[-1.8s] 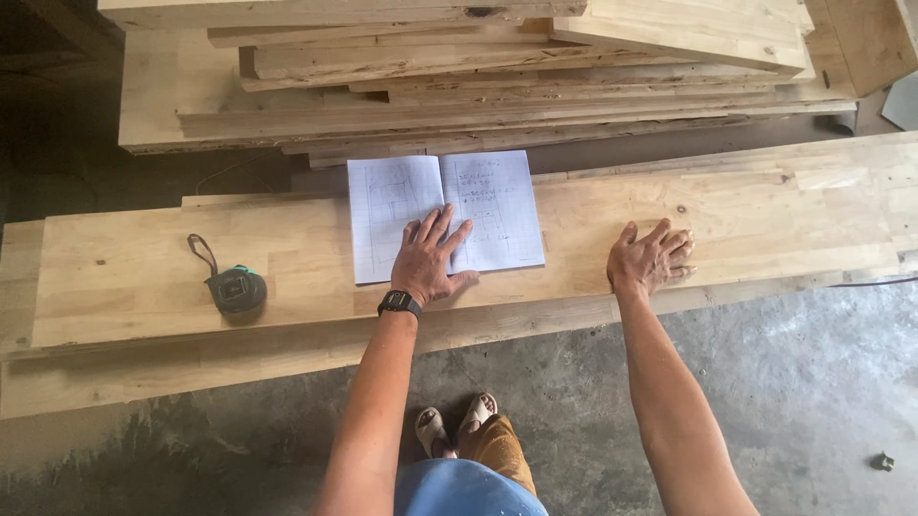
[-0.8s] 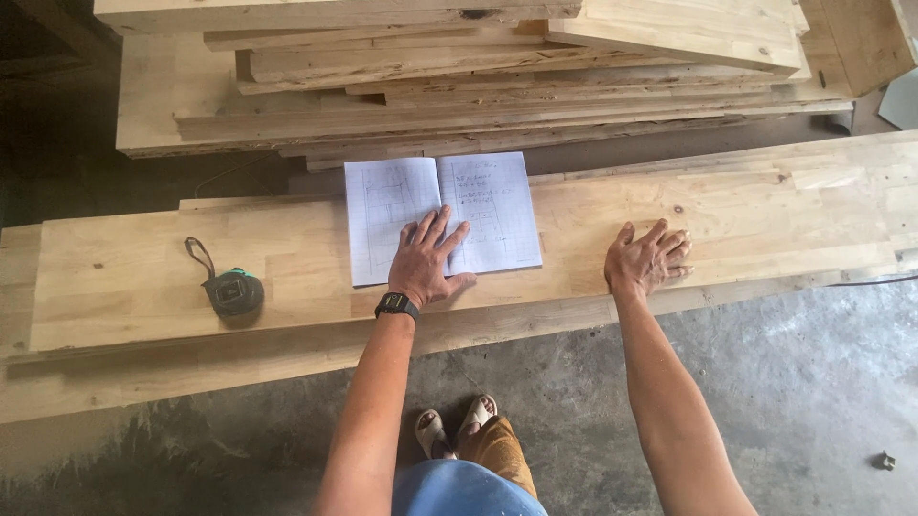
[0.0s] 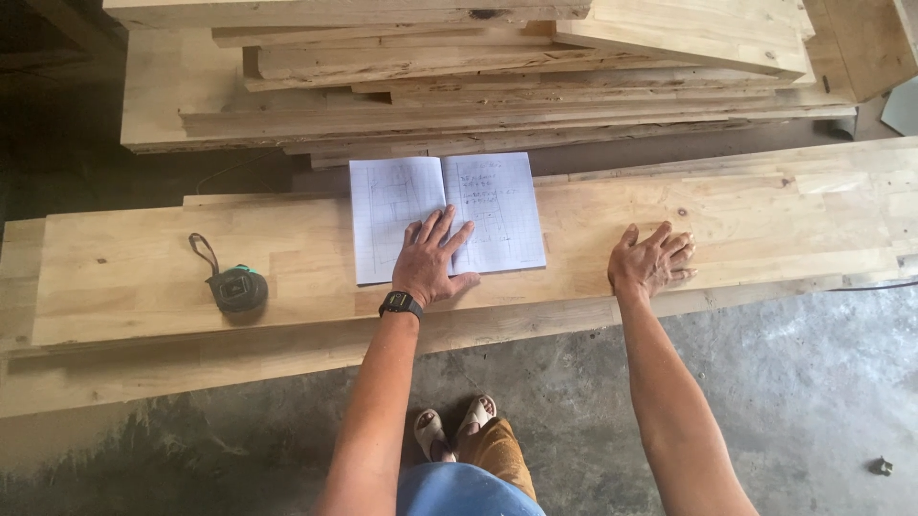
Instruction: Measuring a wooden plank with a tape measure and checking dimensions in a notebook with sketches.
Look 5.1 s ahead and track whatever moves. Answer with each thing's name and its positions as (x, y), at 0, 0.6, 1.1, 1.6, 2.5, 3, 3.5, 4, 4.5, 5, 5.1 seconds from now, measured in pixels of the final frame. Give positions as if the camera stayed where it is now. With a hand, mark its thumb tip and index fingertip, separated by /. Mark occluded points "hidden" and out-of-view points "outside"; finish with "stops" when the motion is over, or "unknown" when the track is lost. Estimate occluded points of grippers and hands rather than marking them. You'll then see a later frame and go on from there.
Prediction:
open notebook with sketches: (448, 218) (447, 217) (447, 217) (447, 218) (446, 217) (446, 217) (444, 215) (453, 239) stops
left hand: (482, 278)/(470, 227) (482, 278)/(470, 227) (480, 277)/(470, 227) (480, 277)/(471, 228) (483, 278)/(471, 228) (500, 225)/(478, 203) (495, 225)/(477, 194) (502, 251)/(486, 218) (499, 254)/(496, 212) (504, 252)/(505, 214) (507, 249)/(505, 214)

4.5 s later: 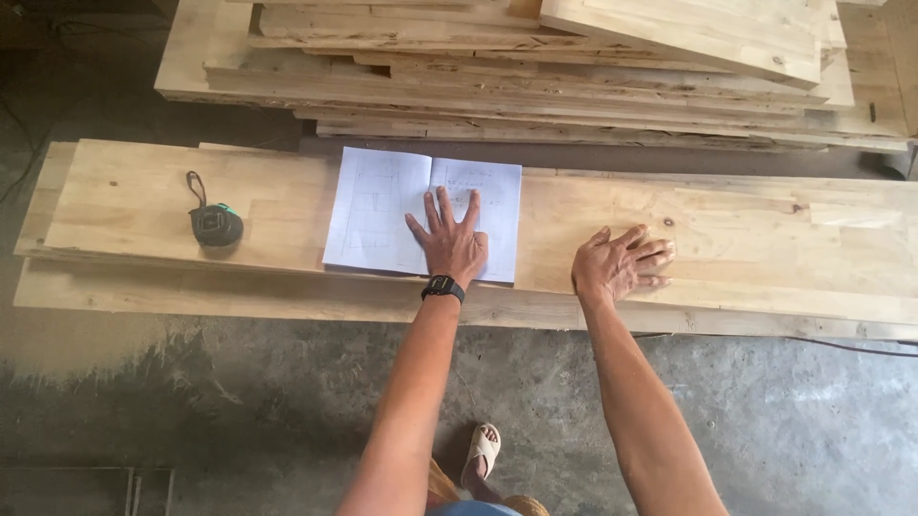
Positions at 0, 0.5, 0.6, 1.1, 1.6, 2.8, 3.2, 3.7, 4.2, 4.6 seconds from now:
open notebook with sketches: (426, 214) (428, 212) (428, 212) (428, 212) (432, 213) (430, 200) (429, 200) (436, 199) (434, 200) (443, 206)
left hand: (471, 237)/(474, 195) (474, 234)/(482, 197) (477, 232)/(482, 198) (485, 226)/(483, 198) (487, 229)/(480, 196) (449, 256)/(436, 214) (446, 257)/(442, 219) (449, 257)/(449, 223) (449, 259)/(448, 222) (461, 257)/(453, 219)
right hand: (604, 232)/(643, 231) (605, 232)/(642, 231) (606, 232)/(642, 232) (605, 232)/(643, 232) (606, 232)/(645, 230) (616, 225)/(651, 223) (611, 230)/(649, 229) (609, 232)/(647, 232) (610, 229)/(647, 228) (613, 214)/(653, 218)

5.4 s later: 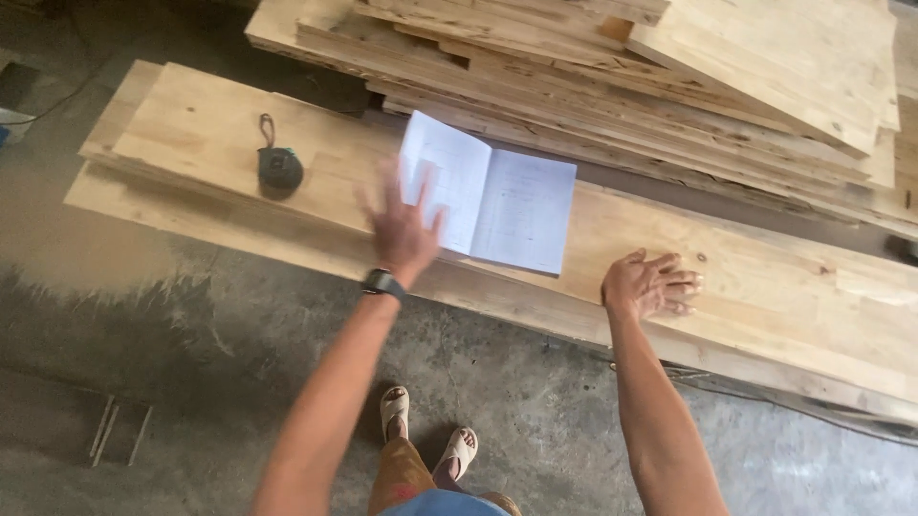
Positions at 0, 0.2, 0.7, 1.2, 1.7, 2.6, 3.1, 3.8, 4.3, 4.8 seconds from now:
left hand: (442, 208)/(424, 168) (364, 172)/(321, 160) (351, 195)/(321, 176) (376, 206)/(323, 174) (388, 211)/(324, 172) stops

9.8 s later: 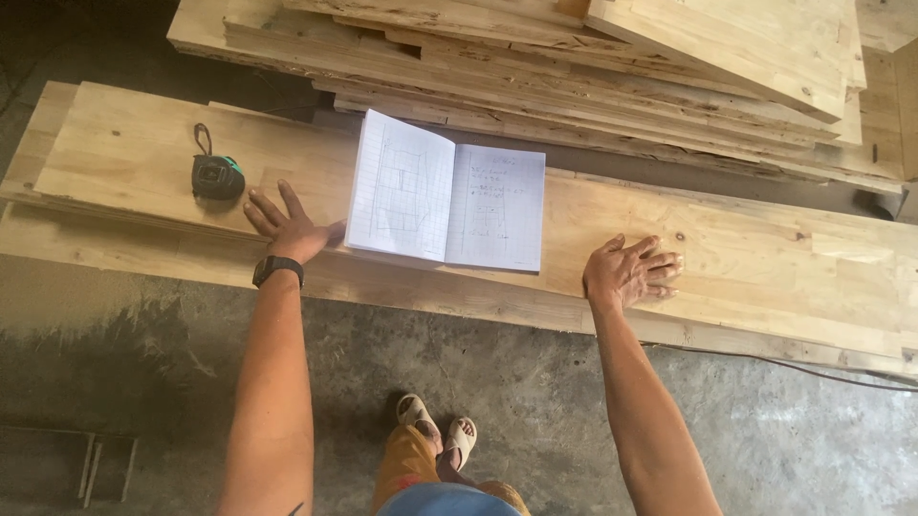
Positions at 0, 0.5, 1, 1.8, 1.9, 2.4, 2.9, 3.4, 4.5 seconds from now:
black and green tape measure: (217, 178) (217, 178) (217, 178) (217, 178) (217, 178) (217, 178) (217, 178) (217, 178) (296, 319)
left hand: (350, 223)/(278, 185) (351, 224)/(279, 186) (354, 223)/(277, 185) (351, 227)/(278, 185) (352, 225)/(278, 185) (352, 225)/(277, 185) (353, 225)/(278, 185) (355, 224)/(279, 186) (319, 318)/(308, 309)

